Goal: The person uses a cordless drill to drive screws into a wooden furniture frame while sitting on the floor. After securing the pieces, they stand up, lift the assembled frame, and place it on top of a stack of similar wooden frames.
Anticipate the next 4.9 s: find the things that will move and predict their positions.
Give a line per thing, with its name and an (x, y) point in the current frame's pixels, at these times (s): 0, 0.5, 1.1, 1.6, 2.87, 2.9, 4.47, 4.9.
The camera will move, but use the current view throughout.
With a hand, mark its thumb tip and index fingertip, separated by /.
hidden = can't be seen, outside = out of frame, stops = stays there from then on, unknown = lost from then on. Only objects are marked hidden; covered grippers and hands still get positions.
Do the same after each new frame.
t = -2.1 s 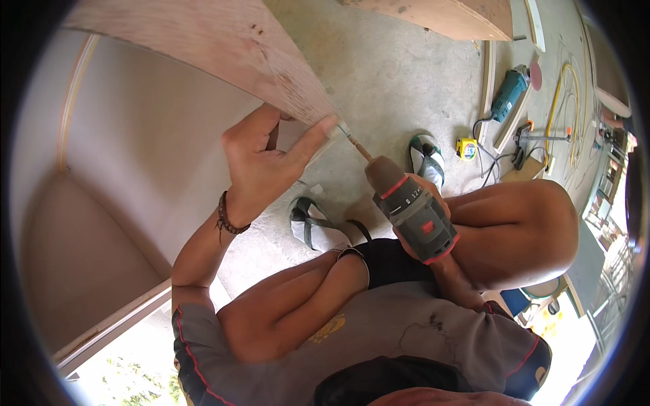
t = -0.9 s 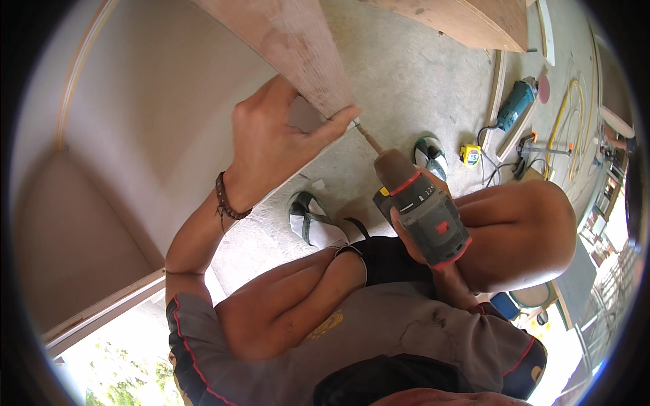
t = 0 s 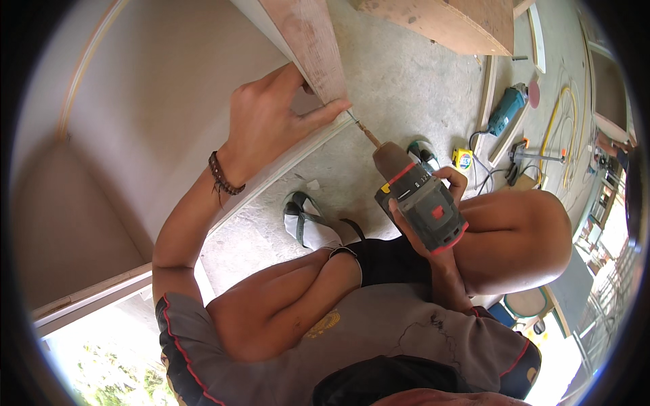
grey and red cordless drill: (420, 199) (422, 204) (418, 192) (402, 182) (437, 165) (436, 165) (467, 168) (506, 164)
small blue screw: (352, 117) (357, 119) (352, 116) (340, 107) hidden hidden hidden hidden
small blue screw: hidden hidden hidden hidden hidden hidden (415, 46) (454, 34)
left hand: (344, 106)/(309, 80) (343, 106)/(313, 77) (337, 102)/(313, 72) (332, 100)/(305, 80) (335, 88)/(310, 69) (335, 89)/(310, 70) outside outside/(459, 10)
right hand: (396, 203)/(408, 185) (392, 201)/(406, 178) (390, 193)/(404, 168) (379, 189)/(391, 148) (406, 176)/(422, 155) (405, 177)/(418, 159) (438, 192)/(446, 168) (466, 178)/(485, 149)

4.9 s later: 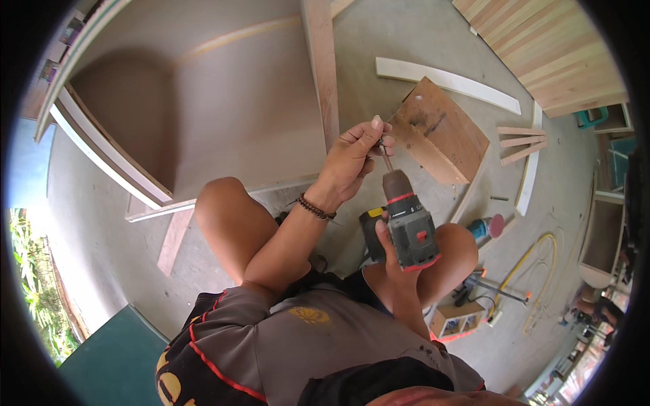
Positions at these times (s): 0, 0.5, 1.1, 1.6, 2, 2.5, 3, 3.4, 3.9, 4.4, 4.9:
grey and red cordless drill: (409, 223) (394, 199) (384, 177) (377, 173) (379, 172) (389, 177) (392, 174) (393, 177) (389, 182) (380, 163) (381, 162)
small blue screw: (379, 140) (334, 94) (349, 95) (350, 98) (349, 97) (349, 94) stops
left hand: (377, 118)/(390, 131) (330, 84)/(342, 96) (345, 83)/(355, 102) (342, 83)/(356, 101) (341, 84)/(355, 101) (340, 81)/(355, 94) (339, 78)/(354, 89) (340, 80)/(355, 91) (337, 79)/(356, 89) (322, 77)/(310, 66) (335, 88)/(322, 75)
right hand: (379, 223)/(396, 211) (356, 199)/(381, 173) (359, 183)/(393, 139) (351, 184)/(384, 140) (354, 182)/(385, 137) (363, 192)/(386, 149) (367, 187)/(382, 144) (365, 191)/(384, 150) (355, 200)/(385, 156) (350, 172)/(381, 134) (356, 166)/(380, 131)

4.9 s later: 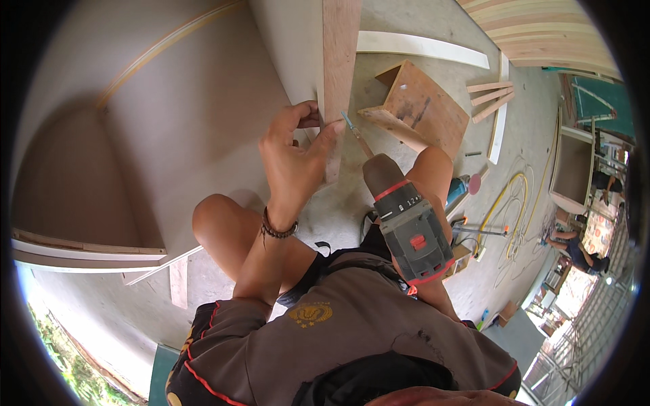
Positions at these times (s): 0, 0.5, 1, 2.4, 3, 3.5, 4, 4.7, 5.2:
grey and red cordless drill: (407, 222) (411, 224) (406, 218) (407, 209) (403, 211) (400, 194) (405, 186) (424, 190) (417, 187)
small blue screw: (347, 120) (347, 119) (349, 119) (346, 111) (349, 108) (340, 108) (340, 108) hidden hidden
left hand: (337, 127)/(316, 108) (335, 129)/(317, 112) (337, 129)/(319, 113) (336, 130)/(317, 111) (339, 123)/(319, 103) (334, 123)/(312, 105) (334, 119)/(309, 117) (325, 208)/(321, 193) (358, 163)/(355, 154)
right hand: (383, 225)/(402, 186) (387, 222)/(403, 185) (387, 218)/(402, 181) (391, 211)/(403, 168) (396, 207)/(405, 170) (384, 205)/(403, 154) (386, 201)/(408, 163) (414, 203)/(428, 177) (403, 207)/(415, 183)

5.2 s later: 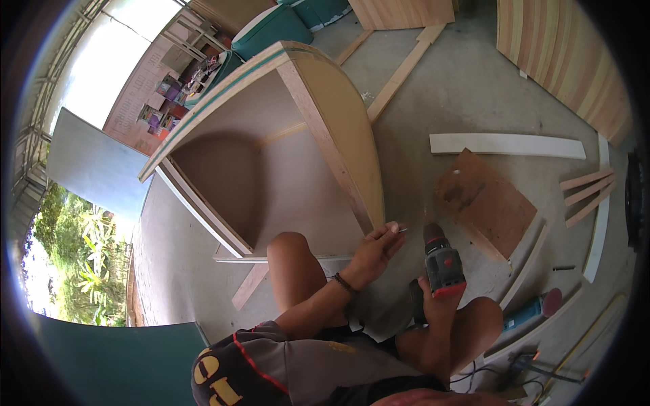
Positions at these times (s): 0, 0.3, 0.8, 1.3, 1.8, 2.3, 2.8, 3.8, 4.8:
grey and red cordless drill: (442, 264) (431, 267) (418, 269) (417, 258) (382, 119) (318, 76) (312, 67) (301, 44) (272, 36)
small blue screw: (402, 230) (402, 205) (369, 201) (355, 175) (302, 80) (302, 67) (301, 64) (303, 56) (301, 51)
left hand: (391, 228)/(396, 224) (395, 209)/(402, 204) (373, 200)/(388, 195) (360, 178)/(379, 178) (296, 74)/(317, 74) (295, 63)/(310, 53) (295, 59)/(309, 51) (297, 54)/(307, 45) (292, 46)/(300, 36)
right hand: (421, 280)/(440, 260) (408, 282)/(427, 266) (396, 281)/(412, 265) (392, 269)/(405, 251) (369, 164)/(379, 131) (326, 122)/(329, 90) (325, 115)/(324, 82) (319, 89)/(322, 61) (300, 73)/(303, 60)

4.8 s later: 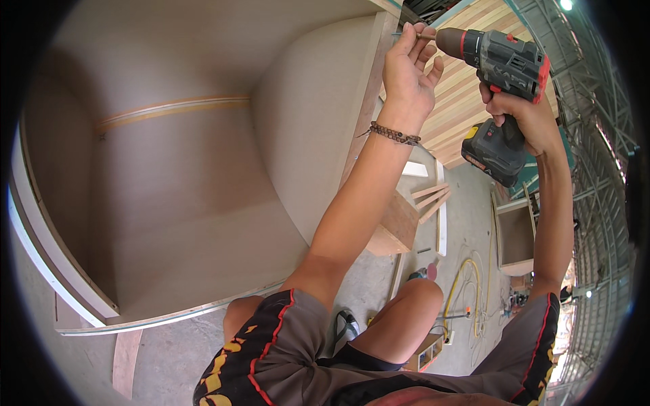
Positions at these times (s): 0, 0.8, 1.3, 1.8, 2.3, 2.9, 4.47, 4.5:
grey and red cordless drill: (503, 67) (497, 59) (494, 54) (492, 52) (496, 43) (502, 83) (482, 87) (491, 91)
left hand: (407, 25)/(419, 29) (399, 22)/(414, 24) (396, 21)/(411, 23) (396, 21)/(410, 22) (389, 16)/(414, 45) outside (353, 2)/outside (351, 2)/outside
right hand: (492, 103)/(489, 92) (487, 96)/(485, 87) (487, 90)/(484, 83) (487, 89)/(483, 81) (498, 89)/(491, 79) (486, 75)/(480, 62) (493, 120)/(481, 80) (492, 125)/(480, 80)

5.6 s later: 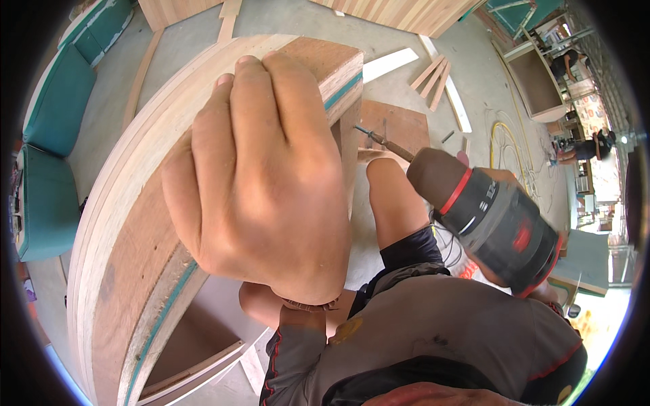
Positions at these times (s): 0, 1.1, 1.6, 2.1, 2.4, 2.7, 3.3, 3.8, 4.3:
grey and red cordless drill: (491, 218) (482, 225) (475, 217) (472, 215) (465, 217) (474, 218) (466, 211) (450, 184) (404, 146)
small blue screw: (362, 130) (359, 138) (355, 139) (349, 134) (343, 133) (353, 134) (343, 120) (325, 98) (304, 71)
left hand: (251, 134)/(267, 73) (263, 140)/(272, 59) (261, 138)/(271, 58) (265, 135)/(281, 50) (255, 143)/(265, 58) (266, 151)/(274, 61) (244, 146)/(251, 52) (225, 115)/(237, 46) (204, 74)/(206, 50)
right hand: (456, 228)/(466, 198) (452, 222)/(458, 194) (446, 219)/(451, 193) (445, 212)/(449, 185) (444, 214)/(448, 187) (442, 219)/(447, 190) (446, 216)/(449, 165) (435, 201)/(431, 145) (394, 178)/(398, 125)

